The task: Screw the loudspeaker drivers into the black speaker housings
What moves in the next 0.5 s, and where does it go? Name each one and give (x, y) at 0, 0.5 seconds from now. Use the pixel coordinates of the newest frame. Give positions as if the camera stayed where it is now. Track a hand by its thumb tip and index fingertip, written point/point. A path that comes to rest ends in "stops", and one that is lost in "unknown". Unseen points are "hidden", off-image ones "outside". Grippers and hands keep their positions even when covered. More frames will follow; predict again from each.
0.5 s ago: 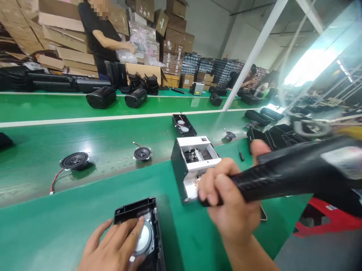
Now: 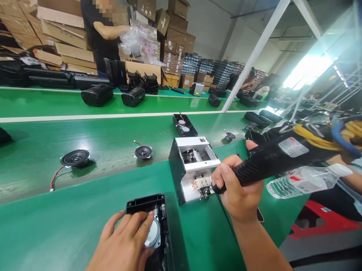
black electric screwdriver: (271, 160) (266, 166)
right hand: (222, 163)/(241, 145) (212, 170)/(235, 151)

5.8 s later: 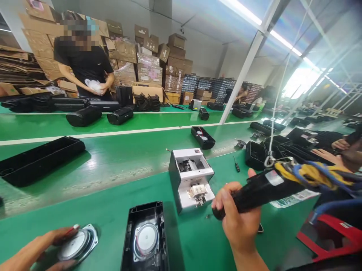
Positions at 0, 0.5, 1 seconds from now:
black electric screwdriver: (260, 190) (234, 177) (235, 249)
right hand: (225, 189)/(248, 171) (208, 185)/(224, 165) (210, 238)/(239, 200)

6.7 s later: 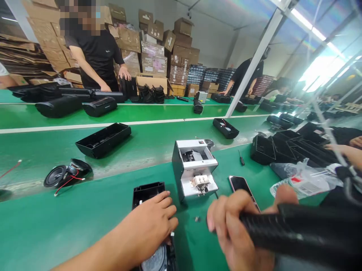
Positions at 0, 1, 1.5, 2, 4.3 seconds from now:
black electric screwdriver: (294, 230) (260, 165) (252, 171) (245, 189) (247, 160)
black speaker housing: (154, 230) hidden hidden (146, 265) hidden
silver-backed loudspeaker driver: (154, 258) hidden hidden (147, 255) hidden
right hand: (225, 208)/(271, 188) (215, 170)/(237, 148) (207, 175)/(222, 157) (207, 193)/(229, 163) (208, 171)/(230, 149)

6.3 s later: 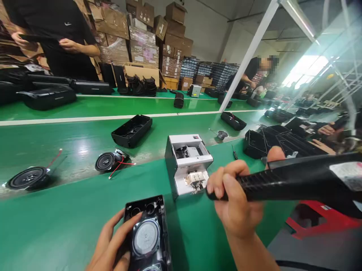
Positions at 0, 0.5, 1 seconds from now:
black electric screwdriver: (294, 181) (264, 164) (233, 162)
right hand: (224, 175)/(263, 153) (210, 165)/(238, 144) (202, 176)/(218, 155)

